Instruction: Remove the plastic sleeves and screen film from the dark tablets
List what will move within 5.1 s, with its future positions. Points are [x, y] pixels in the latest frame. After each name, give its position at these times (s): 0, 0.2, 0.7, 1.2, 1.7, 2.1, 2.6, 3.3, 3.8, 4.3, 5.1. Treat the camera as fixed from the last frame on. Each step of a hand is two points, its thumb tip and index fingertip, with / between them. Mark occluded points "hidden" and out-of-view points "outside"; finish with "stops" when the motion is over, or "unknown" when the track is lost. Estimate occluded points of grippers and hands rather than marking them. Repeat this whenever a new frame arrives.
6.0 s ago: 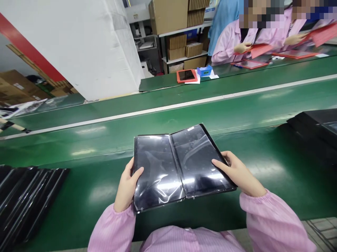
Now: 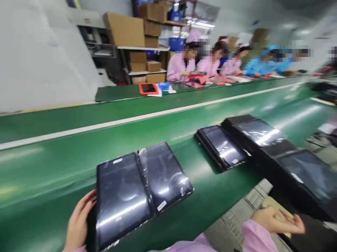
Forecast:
clear screen film with white label: [122, 198] [122, 198] [122, 198] [122, 188] [115, 192] [129, 177] [133, 176] [118, 187] [126, 222] [93, 211] [83, 199]
left hand: [93, 197]/[96, 192] [97, 216]/[98, 201] [106, 221]/[98, 207] [113, 226]/[95, 210] [117, 226]/[94, 209] [117, 230]/[93, 209] [119, 232]/[92, 209] [103, 228]/[94, 215] [103, 226]/[95, 209] [97, 229]/[87, 214] [96, 225]/[81, 211]
right hand: [262, 194]/[297, 197] [218, 178]/[226, 165] [162, 168]/[164, 154] [129, 152]/[130, 150] [131, 153]/[133, 153] [134, 149]/[140, 147] [134, 145]/[139, 147] [128, 152]/[126, 147] [141, 224]/[134, 244] [121, 189]/[115, 202] [112, 152]/[109, 152]

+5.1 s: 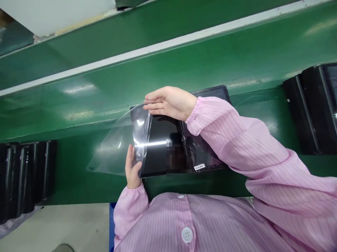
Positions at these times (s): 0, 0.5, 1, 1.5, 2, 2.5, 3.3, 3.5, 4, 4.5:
clear screen film with white label: [124, 143] [157, 138] stops
clear screen film with white label: [208, 133] [208, 133] [208, 133] [206, 130] [192, 127] [186, 127] [182, 125] [182, 124] [182, 126] [181, 128]
left hand: [139, 160]/[127, 145] [141, 161]/[132, 146] [201, 170]/[204, 155] [191, 159]/[189, 162] [184, 165]/[185, 171] [185, 167]/[186, 173] [183, 168]/[183, 176] [182, 168]/[183, 176] stops
right hand: [148, 97]/[145, 96] [211, 77]/[199, 69] [240, 104]/[241, 101] [236, 111]/[233, 110] [241, 153]/[242, 145] [236, 148]/[246, 157] [244, 125]/[248, 135] [246, 125]/[239, 126] [236, 132]/[236, 121] [250, 114]/[246, 125]

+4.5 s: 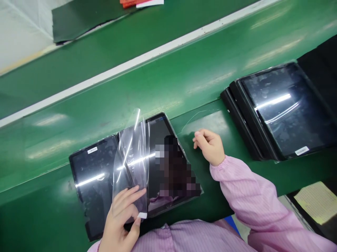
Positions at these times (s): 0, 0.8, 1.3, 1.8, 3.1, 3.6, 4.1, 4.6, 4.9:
dark tablet: [97, 185] [97, 185] [97, 185] [97, 185] [97, 185] [97, 185] [97, 185] [106, 182] [104, 188]
clear screen film with white label: [97, 185] [97, 185] [97, 185] [97, 185] [97, 185] [97, 185] [97, 185] [106, 182] [104, 188]
clear screen film with white label: [132, 161] [140, 162] [163, 163] [185, 156] [191, 152] [199, 149] [187, 151] [170, 150] [169, 151]
left hand: [135, 213]/[136, 223] [132, 206]/[134, 217] [133, 191]/[136, 172] [139, 188]/[118, 167] [148, 215]/[132, 170] [148, 215]/[133, 170] [147, 215]/[134, 169] [94, 192]/[89, 184] [88, 190]/[87, 179]
right hand: [193, 132]/[195, 143] [172, 119]/[176, 123] [153, 124]/[155, 126] [171, 116]/[185, 117] [166, 114]/[186, 115] [176, 103]/[187, 110] [168, 110]/[163, 106] [170, 151]/[178, 136] [169, 148]/[179, 134]

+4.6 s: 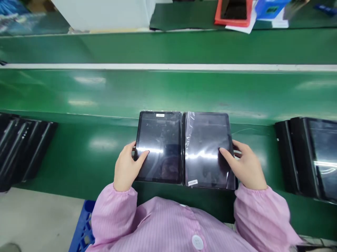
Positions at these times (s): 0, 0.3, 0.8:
dark tablet: [160, 147] [159, 149] [156, 155]
dark tablet: [209, 150] [211, 154] [220, 166]
clear screen film with white label: [160, 147] [159, 149] [156, 155]
clear screen film with white label: [209, 150] [209, 151] [215, 156]
left hand: [145, 150]/[137, 142] [145, 146]/[139, 138] [142, 141]/[141, 135]
right hand: [220, 148]/[225, 142] [223, 145]/[230, 140] [233, 145]/[235, 139]

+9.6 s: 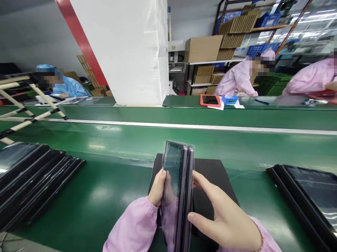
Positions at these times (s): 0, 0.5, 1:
dark tablet: [174, 196] [177, 196] [179, 191]
dark tablet: [188, 197] [194, 198] [196, 196]
right hand: [189, 211]/[181, 168] [195, 206]/[185, 168] [198, 201]/[187, 173]

